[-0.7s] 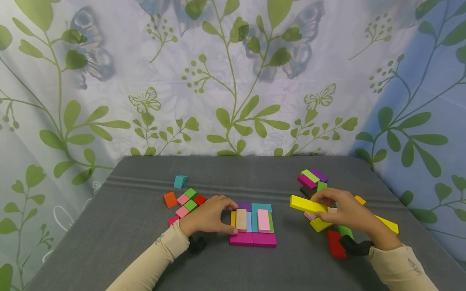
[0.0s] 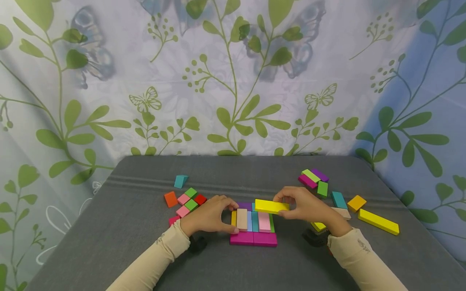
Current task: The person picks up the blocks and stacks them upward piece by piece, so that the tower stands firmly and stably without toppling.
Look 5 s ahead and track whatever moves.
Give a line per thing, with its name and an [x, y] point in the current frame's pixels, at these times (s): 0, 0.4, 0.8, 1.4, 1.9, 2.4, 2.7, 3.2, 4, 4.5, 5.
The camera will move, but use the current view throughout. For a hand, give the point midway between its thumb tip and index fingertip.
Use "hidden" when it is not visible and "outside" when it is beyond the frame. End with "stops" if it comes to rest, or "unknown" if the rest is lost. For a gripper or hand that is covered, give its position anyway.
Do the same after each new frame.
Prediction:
long yellow block: [272, 207] [257, 210] [253, 211] stops
long yellow block: [379, 222] [379, 222] [379, 222] [379, 222] [379, 222] [379, 222] [379, 222] [379, 224] [368, 210] [338, 202] [305, 208]
right hand: [280, 210] [265, 214] [260, 214] [260, 213] [288, 205] [346, 192] [372, 195] [385, 216] [377, 212] [346, 206] [311, 210]

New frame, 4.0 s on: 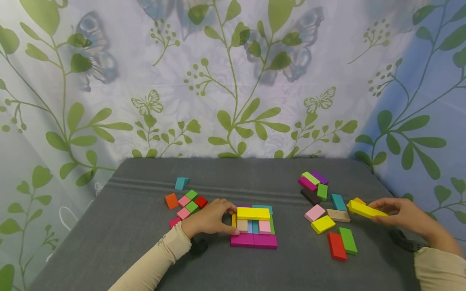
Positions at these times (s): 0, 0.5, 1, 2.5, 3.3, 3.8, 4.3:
long yellow block: [367, 211] [337, 203] [304, 208] [251, 223] stops
right hand: [376, 214] [345, 208] [311, 212] [261, 231] [268, 220] [289, 208] [326, 216]

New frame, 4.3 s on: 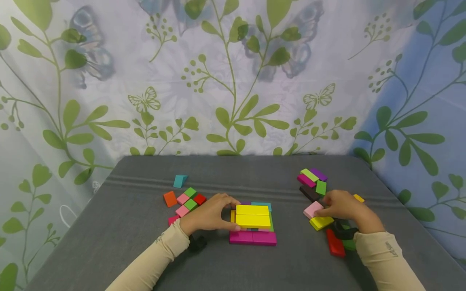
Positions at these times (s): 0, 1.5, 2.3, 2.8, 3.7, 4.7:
pink block: [313, 210] [252, 214] [249, 213] stops
short yellow block: [321, 222] [321, 222] [321, 222] [321, 222] [322, 221] [276, 212]
right hand: [325, 213] [256, 216] [250, 216] [274, 210] [331, 225] [281, 214]

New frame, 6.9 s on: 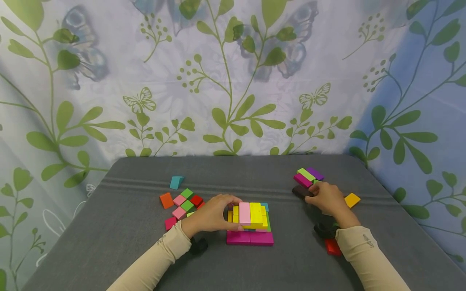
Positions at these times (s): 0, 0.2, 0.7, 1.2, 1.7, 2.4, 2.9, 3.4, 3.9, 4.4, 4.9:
dark brown block: [302, 193] [293, 190] [263, 197] [251, 203] stops
green block: [317, 183] [317, 183] [317, 183] [317, 183] [317, 183] [317, 183] [317, 183] [317, 190] [316, 192] [300, 207] [275, 209]
right hand: [312, 196] [301, 194] [273, 201] [261, 206] [260, 207] [260, 206] [269, 198] [315, 183] [323, 190] [309, 209] [285, 213]

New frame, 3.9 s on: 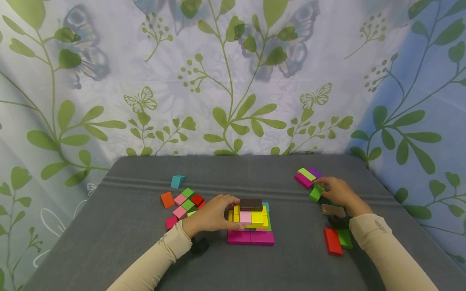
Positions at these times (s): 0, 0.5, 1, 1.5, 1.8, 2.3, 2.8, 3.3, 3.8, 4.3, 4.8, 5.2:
green block: [317, 192] [301, 207] [276, 209] [257, 218] [257, 217] [258, 213] [253, 216] stops
right hand: [323, 190] [310, 209] [286, 213] [268, 222] [268, 220] [269, 218] [263, 220] [262, 212] [262, 210] [263, 211] [274, 204] [311, 200]

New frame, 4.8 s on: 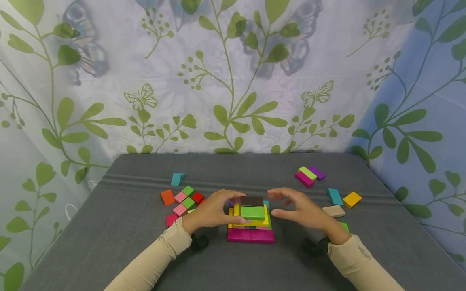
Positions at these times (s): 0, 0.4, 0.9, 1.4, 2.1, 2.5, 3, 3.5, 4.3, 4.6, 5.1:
natural wood block: [334, 210] [334, 210] [333, 212] [331, 211] [286, 195] [262, 198] [251, 199] stops
right hand: [274, 203] [312, 199] [344, 213] [340, 215] [295, 199] [271, 200] [260, 202] [260, 202] [310, 216] [333, 233] [334, 244]

